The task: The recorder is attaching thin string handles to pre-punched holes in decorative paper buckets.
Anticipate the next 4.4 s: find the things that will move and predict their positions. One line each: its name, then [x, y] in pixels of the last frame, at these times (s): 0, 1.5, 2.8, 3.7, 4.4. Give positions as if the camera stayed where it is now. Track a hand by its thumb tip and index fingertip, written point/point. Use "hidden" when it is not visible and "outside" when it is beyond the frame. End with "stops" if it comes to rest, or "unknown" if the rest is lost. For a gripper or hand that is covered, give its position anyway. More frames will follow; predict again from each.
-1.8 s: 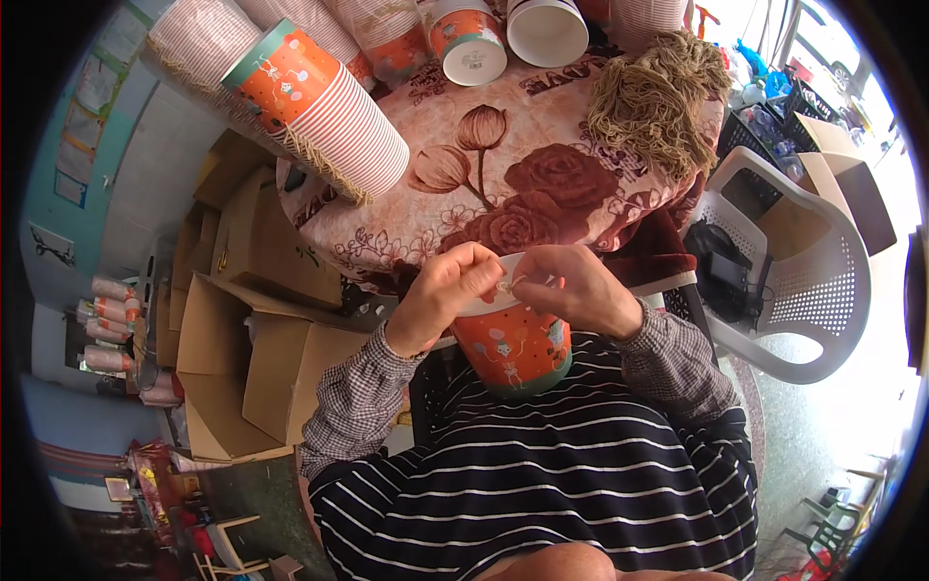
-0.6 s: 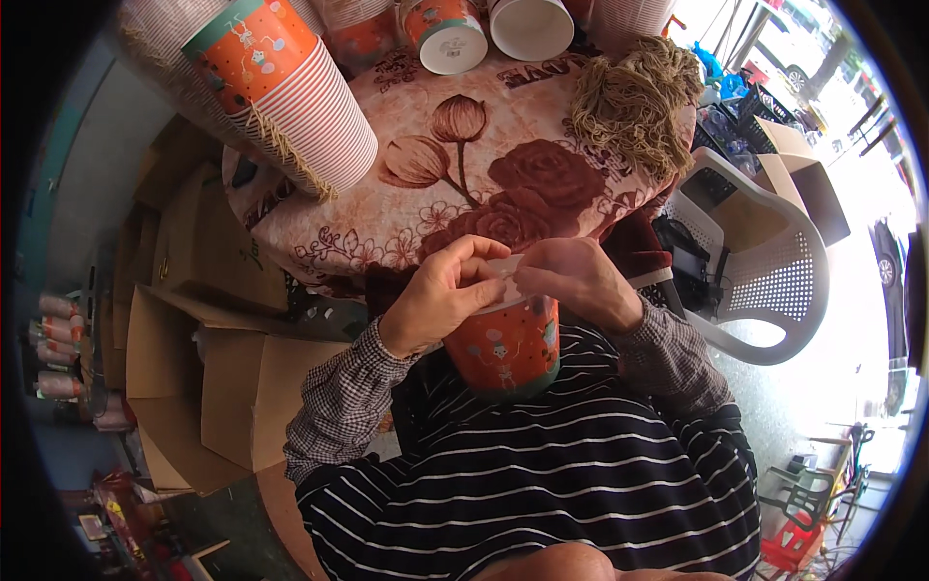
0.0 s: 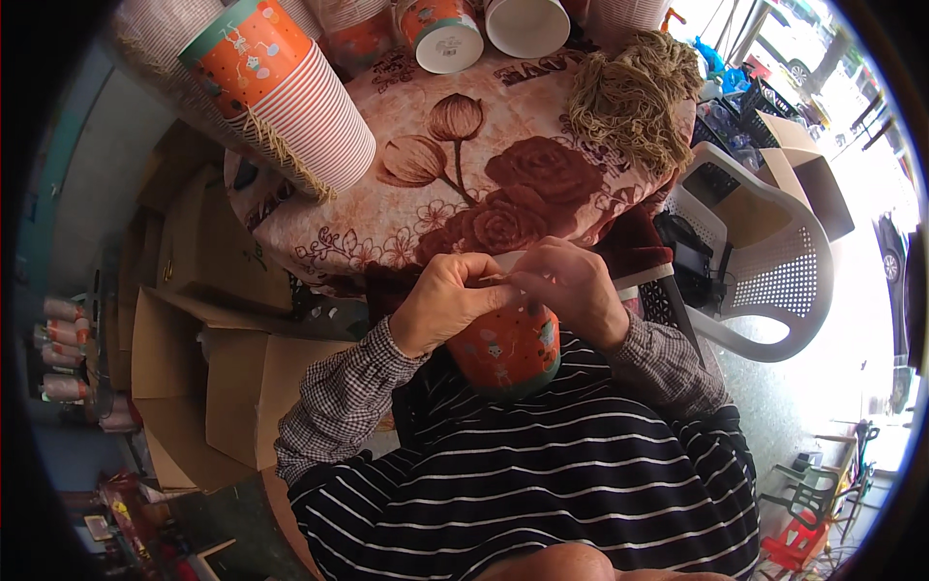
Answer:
thin twine string: [507, 279] [520, 267] [521, 277] [516, 271] [529, 271]
left hand: [517, 290]/[519, 284] [514, 263]/[515, 263] [508, 264]/[505, 274] [500, 256]/[502, 250] [524, 259]/[529, 257]
right hand: [522, 278]/[520, 272] [529, 264]/[514, 233] [522, 253]/[516, 246] [547, 230]/[538, 237] [540, 230]/[540, 244]

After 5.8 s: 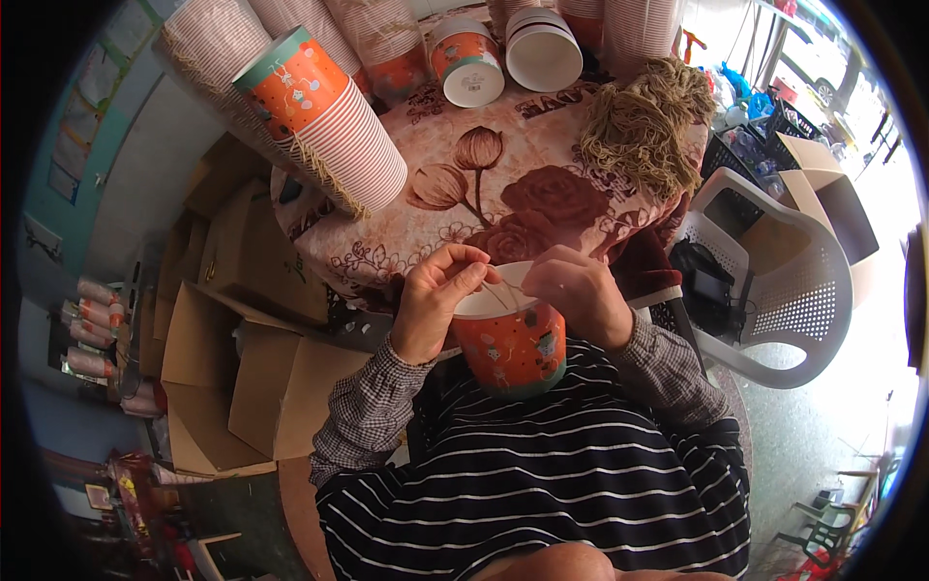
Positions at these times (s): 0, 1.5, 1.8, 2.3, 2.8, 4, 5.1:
left hand: [481, 264]/[487, 259] [491, 263]/[492, 256] [489, 263]/[491, 255] [497, 269]/[502, 266] [503, 276]/[509, 272] [495, 266]/[506, 264] [504, 277]/[514, 279]
right hand: [542, 292]/[533, 284] [515, 259]/[506, 261] [514, 272]/[517, 272] [518, 277]/[519, 273] [518, 271]/[521, 271] [523, 265]/[520, 259] [532, 258]/[530, 260]

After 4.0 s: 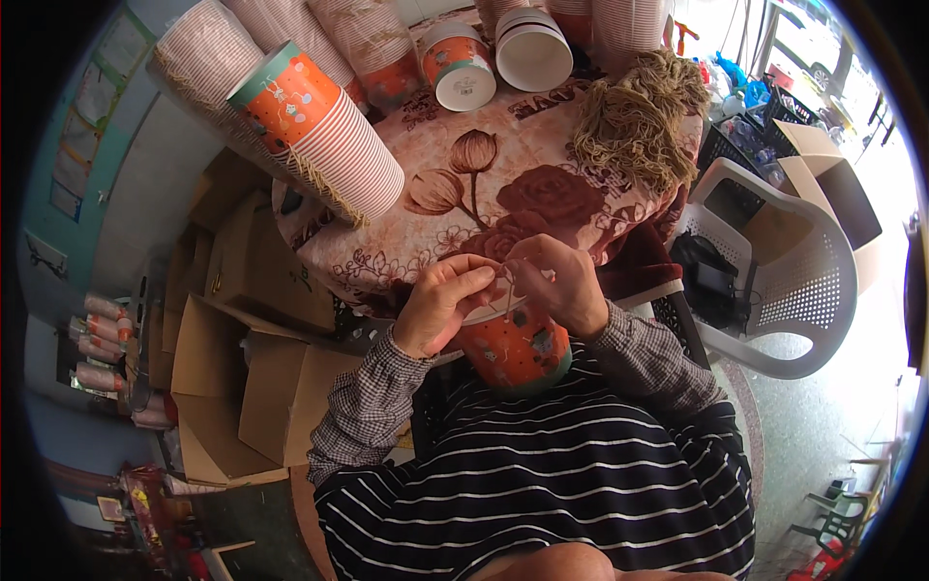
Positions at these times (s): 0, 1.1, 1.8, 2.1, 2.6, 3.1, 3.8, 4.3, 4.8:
orange and teal paper bucket: [514, 338] [515, 335] [514, 334] [514, 336] [518, 334] [518, 332] [517, 333] [521, 338] [536, 319]
thin twine string: [509, 290] [509, 293] [506, 293] [503, 293] [506, 293] [507, 292] [508, 293] [522, 298] [525, 276]
left hand: [488, 268]/[501, 265] [498, 278]/[508, 280] [501, 281]/[507, 279] [500, 278]/[502, 281] [504, 282]/[505, 284] [502, 283]/[500, 288] [493, 288]/[493, 294] [518, 295]/[508, 295] [497, 307]/[488, 307]
right hand: [516, 266]/[513, 260] [525, 258]/[523, 261] [529, 267]/[528, 269] [528, 273]/[525, 273] [529, 274]/[527, 275] [526, 272]/[523, 272] [537, 265]/[527, 260] [525, 292]/[520, 260] [577, 245]/[578, 234]

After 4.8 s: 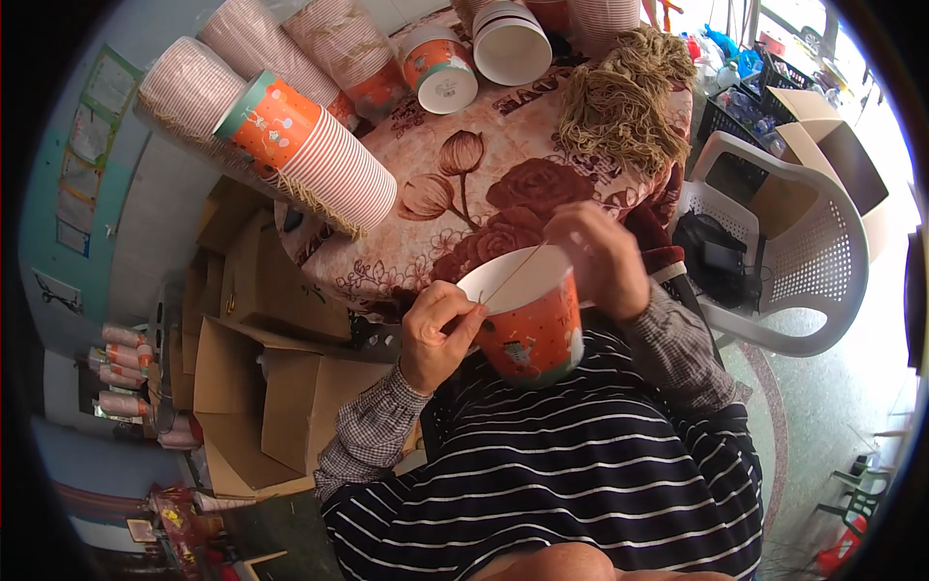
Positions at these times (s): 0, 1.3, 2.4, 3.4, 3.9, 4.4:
orange and teal paper bucket: [525, 317] [477, 349] [483, 345] [468, 344] [458, 316] [497, 304]
thin twine string: [511, 275] [490, 322] [488, 323] [521, 244] [462, 311] [484, 301]
left hand: [488, 307]/[478, 308] [490, 321]/[486, 306] [484, 316]/[484, 306] [380, 309]/[387, 316] [398, 306]/[402, 295] [486, 317]/[481, 298]
right hand: [562, 238]/[560, 227] [501, 332]/[505, 325] [509, 337]/[510, 335] [556, 207]/[556, 218] [469, 281]/[458, 286] [475, 241]/[461, 248]

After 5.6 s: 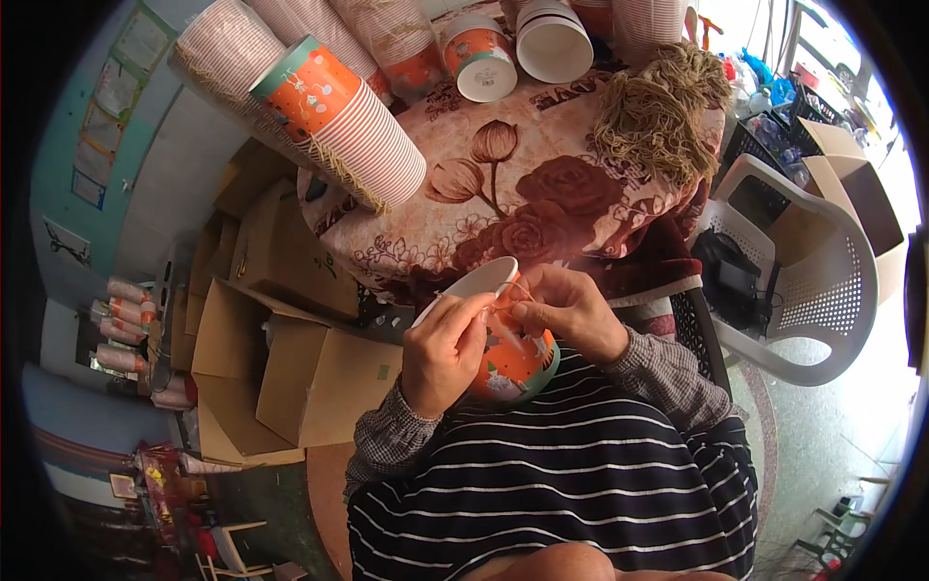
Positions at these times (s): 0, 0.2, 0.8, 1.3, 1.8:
left hand: [481, 314]/[491, 294] [485, 314]/[496, 293] [501, 307]/[508, 292] [506, 303]/[505, 292] [485, 304]/[482, 296]
right hand: [520, 309]/[513, 299] [520, 306]/[513, 301] [528, 288]/[528, 298] [533, 276]/[528, 288] [548, 257]/[541, 253]

